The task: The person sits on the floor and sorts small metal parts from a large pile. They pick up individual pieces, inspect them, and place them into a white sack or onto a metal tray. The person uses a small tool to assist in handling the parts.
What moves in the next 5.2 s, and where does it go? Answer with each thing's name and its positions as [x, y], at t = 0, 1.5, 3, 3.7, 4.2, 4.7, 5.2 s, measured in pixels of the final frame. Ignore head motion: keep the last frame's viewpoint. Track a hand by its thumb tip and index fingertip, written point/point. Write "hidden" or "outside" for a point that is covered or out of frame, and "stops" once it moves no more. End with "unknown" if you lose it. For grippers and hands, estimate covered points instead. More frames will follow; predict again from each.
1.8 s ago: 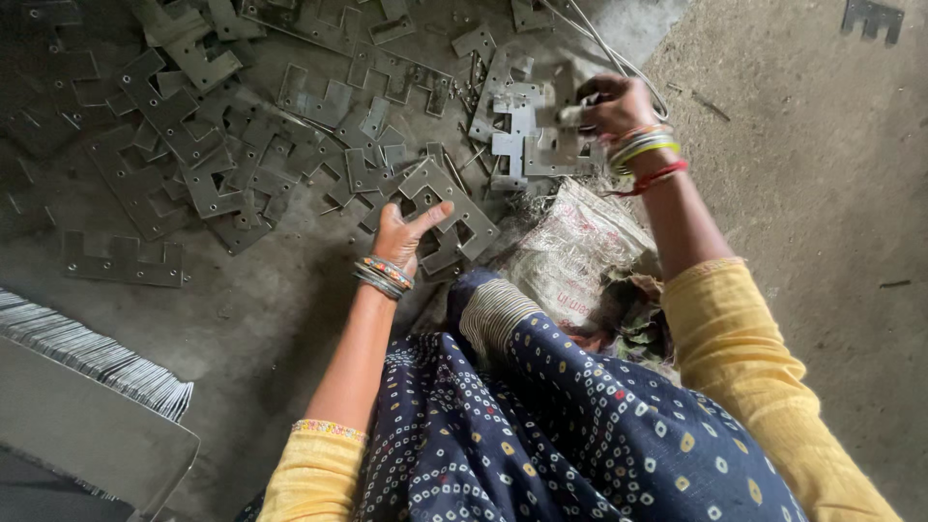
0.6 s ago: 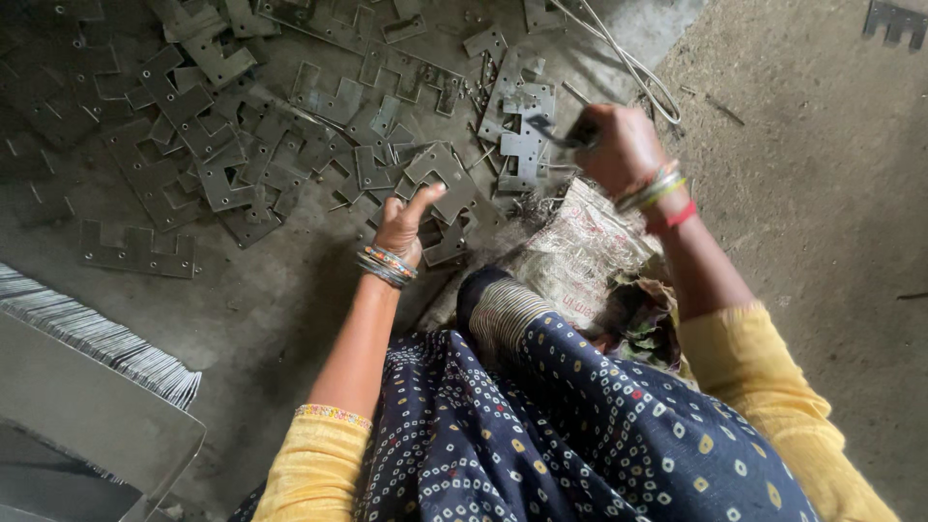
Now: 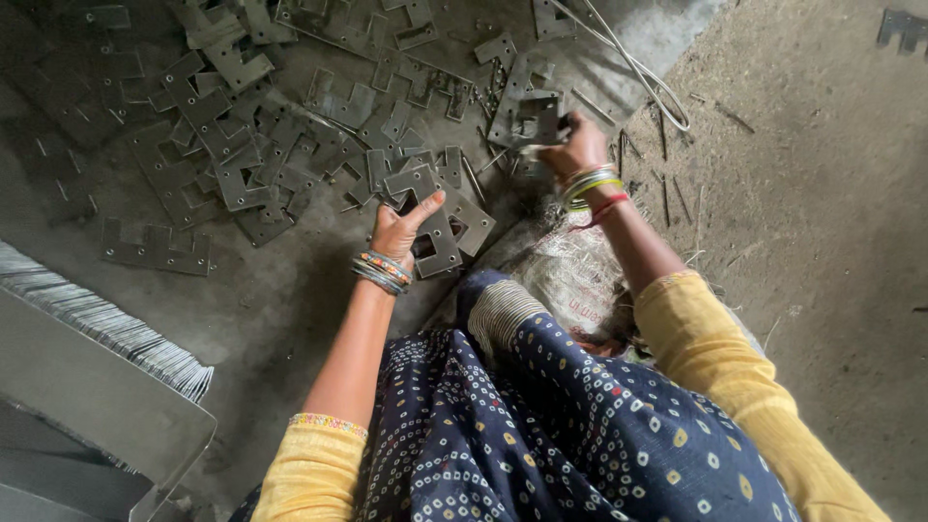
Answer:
stack of notched metal plates: [438, 218] [389, 221] [413, 226] [407, 220] [407, 226] [407, 227] [401, 232]
notched metal hinge plate: hidden [540, 111] [552, 88] hidden hidden hidden hidden
notched metal hinge plate: hidden [506, 100] [506, 100] [503, 79] [538, 69] [541, 96] [474, 156]
left hand: [439, 197]/[431, 184] [390, 199]/[382, 193] [417, 227]/[403, 207] [411, 207]/[392, 197] [409, 214]/[388, 201] [409, 215]/[387, 199] [390, 207]/[376, 211]
right hand: [534, 152]/[560, 128] [530, 138]/[564, 107] [580, 104]/[574, 86] [495, 120]/[518, 97] [547, 109]/[547, 85] [536, 124]/[542, 107] [508, 172]/[499, 147]

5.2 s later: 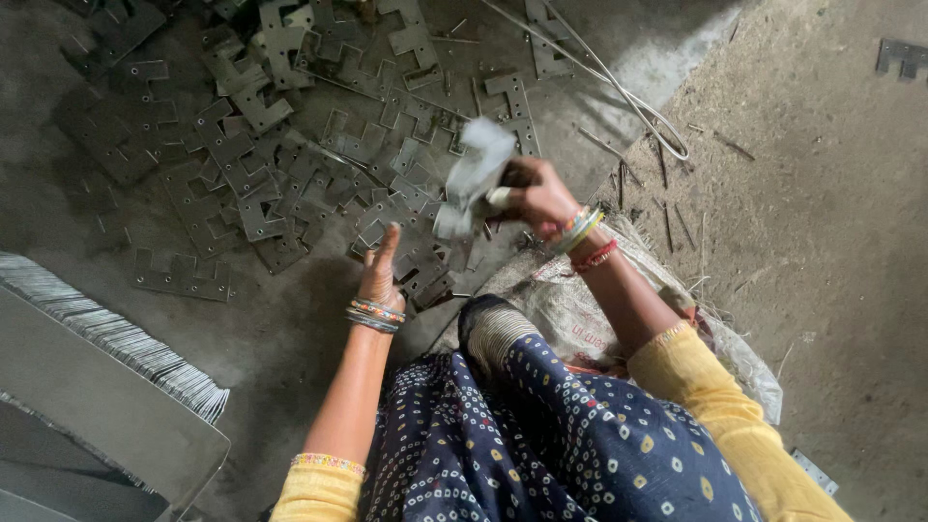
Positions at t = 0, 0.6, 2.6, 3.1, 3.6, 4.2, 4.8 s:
stack of notched metal plates: [406, 254] [386, 257] hidden hidden hidden hidden hidden
left hand: [393, 231]/[383, 234] [386, 242]/[378, 234] outside outside outside [234, 261]/[310, 242] [275, 255]/[318, 253]
right hand: [508, 191]/[498, 167] [526, 118]/[526, 94] [244, 301]/[216, 259] outside [455, 139]/[433, 124] [386, 232]/[358, 192] [399, 216]/[389, 158]

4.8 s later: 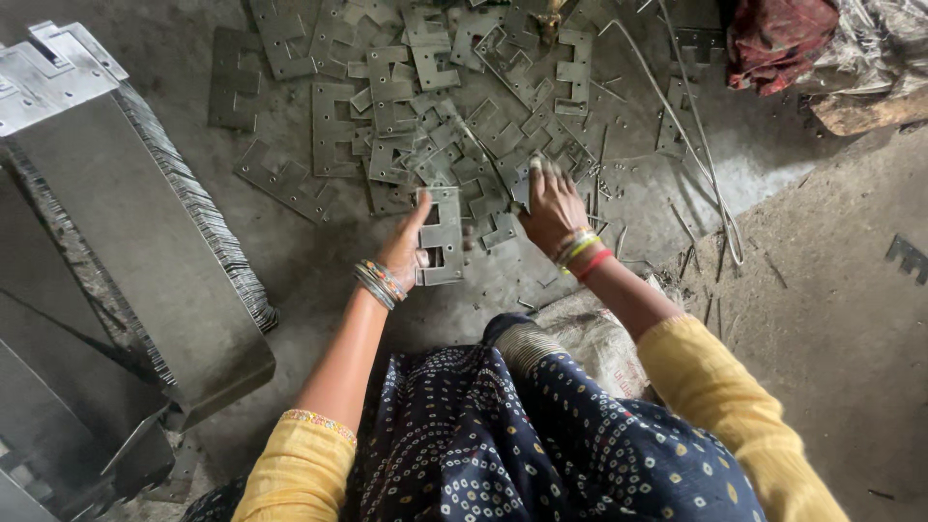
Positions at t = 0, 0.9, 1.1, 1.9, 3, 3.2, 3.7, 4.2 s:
stack of notched metal plates: [439, 235] [453, 236] [455, 224] [444, 234] [431, 242] [435, 243] [432, 237] [431, 250]
notched metal hinge plate: [573, 71] [573, 71] [573, 71] [573, 71] [573, 71] [573, 71] [552, 154] hidden
left hand: [421, 200]/[444, 215] [417, 198]/[439, 211] [431, 194]/[437, 191] [415, 197]/[445, 221] [403, 201]/[421, 202] [396, 200]/[415, 208] [415, 220]/[429, 217] [418, 229]/[439, 227]
right hand: [520, 212]/[537, 163] [517, 179]/[508, 143] [509, 153]/[511, 120] [512, 161]/[507, 133] [518, 125]/[518, 101] [533, 149]/[530, 123] [540, 155]/[544, 136] [647, 166]/[658, 167]

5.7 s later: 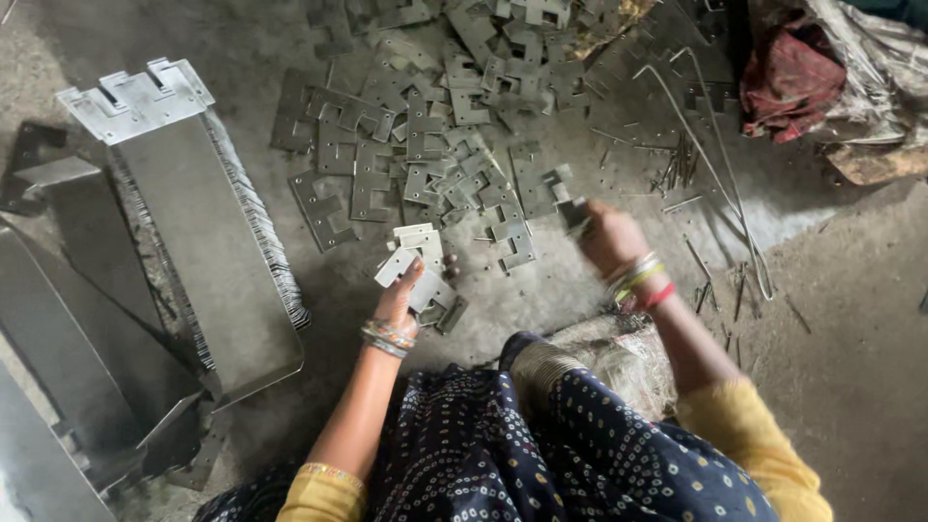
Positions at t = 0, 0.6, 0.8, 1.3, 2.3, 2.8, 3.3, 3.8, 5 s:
stack of notched metal plates: [420, 276] [419, 278] [426, 278] [423, 285] [413, 279] [401, 282] [422, 273] [436, 281] [420, 275]
left hand: [414, 262]/[424, 254] [371, 256]/[422, 245] [381, 261]/[414, 253] [409, 268]/[417, 259] [375, 252]/[422, 245] [351, 256]/[384, 248] [419, 272]/[415, 262] [395, 252]/[415, 234] [399, 265]/[411, 249]
right hand: [585, 224]/[585, 215] [537, 181]/[546, 171] [487, 234]/[494, 211] [495, 208]/[500, 187] [471, 260]/[455, 236] [471, 245]/[492, 209] [472, 265]/[462, 243] [474, 288]/[465, 266] [497, 174]/[499, 156]

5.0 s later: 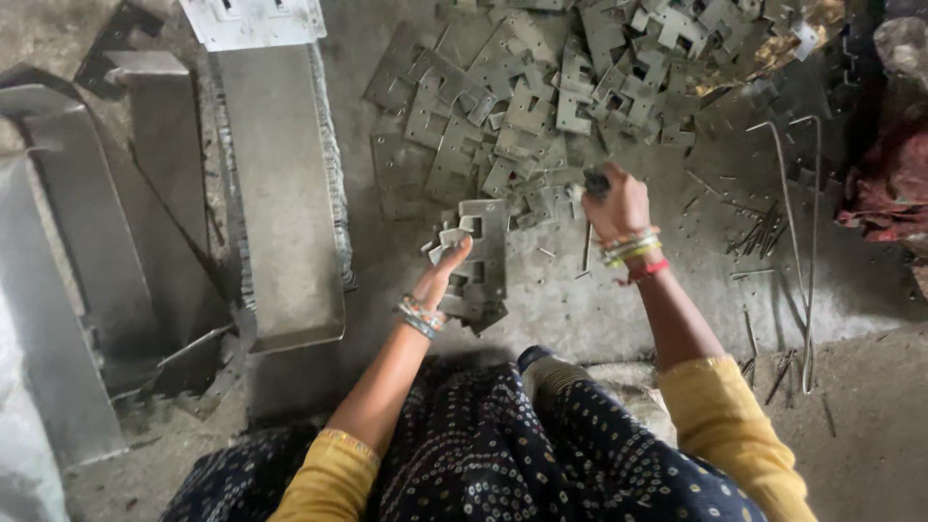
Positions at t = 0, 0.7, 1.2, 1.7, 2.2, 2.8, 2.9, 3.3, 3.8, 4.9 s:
stack of notched metal plates: [473, 264] [464, 245] [483, 263] [477, 261] [486, 260] [490, 274] [487, 277] [499, 261] [497, 268] [489, 272]
notched metal hinge plate: hidden hidden hidden [593, 209] [585, 224] [800, 223] [792, 332] stops
left hand: [457, 249]/[469, 237] [460, 241]/[468, 239] [477, 257]/[478, 243] [469, 253]/[476, 246] [483, 248]/[503, 250] [464, 250]/[484, 244] [463, 250]/[471, 242] [460, 234]/[501, 240] [456, 230]/[496, 237] [483, 261]/[492, 264]
right hand: [586, 190]/[593, 174] [574, 168]/[584, 153] [603, 168]/[613, 138] [607, 242]/[599, 212] [586, 218]/[617, 200] [583, 251]/[571, 231] [603, 229]/[580, 210] [616, 217]/[593, 196] [621, 241]/[601, 225] [620, 156]/[615, 116]

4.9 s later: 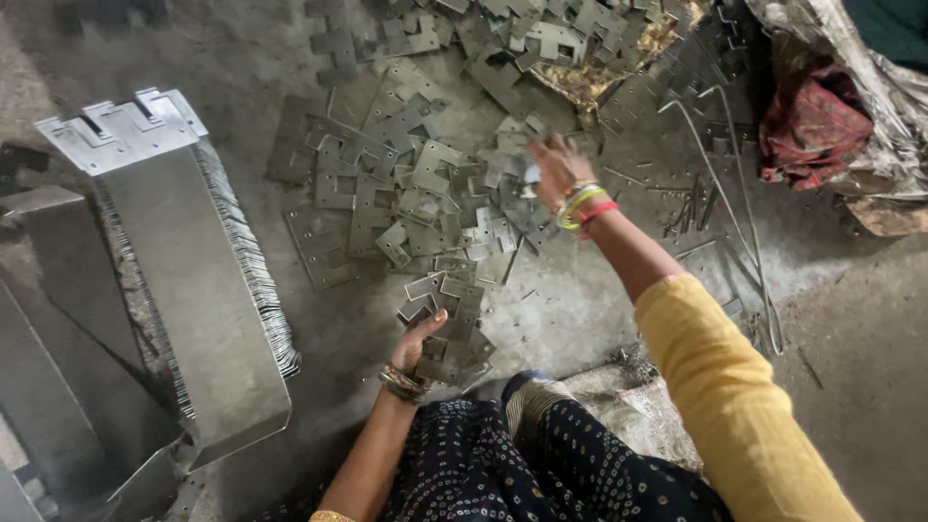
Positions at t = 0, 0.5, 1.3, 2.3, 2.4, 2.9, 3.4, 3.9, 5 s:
stack of notched metal plates: [447, 322] [440, 325] [427, 322] [425, 315] [423, 311] [427, 314] [435, 312] [399, 270] [118, 189]
notched metal hinge plate: hidden [566, 152] [568, 158] [536, 244] [543, 241] [613, 250] [592, 294] [577, 313] hidden
left hand: [437, 314]/[449, 312] [430, 316]/[436, 311] [409, 309]/[436, 299] [417, 303]/[431, 293] [416, 301]/[427, 291] [413, 304]/[435, 286] [419, 306]/[439, 284] [406, 278]/[411, 257] [26, 331]/outside
right hand: [544, 179]/[528, 142] [504, 194]/[522, 168] [564, 186]/[585, 163] [560, 262]/[556, 248] [571, 266]/[564, 248] [633, 282]/[629, 264] [627, 298]/[616, 283] [592, 324]/[595, 301] [556, 315]/[553, 275]

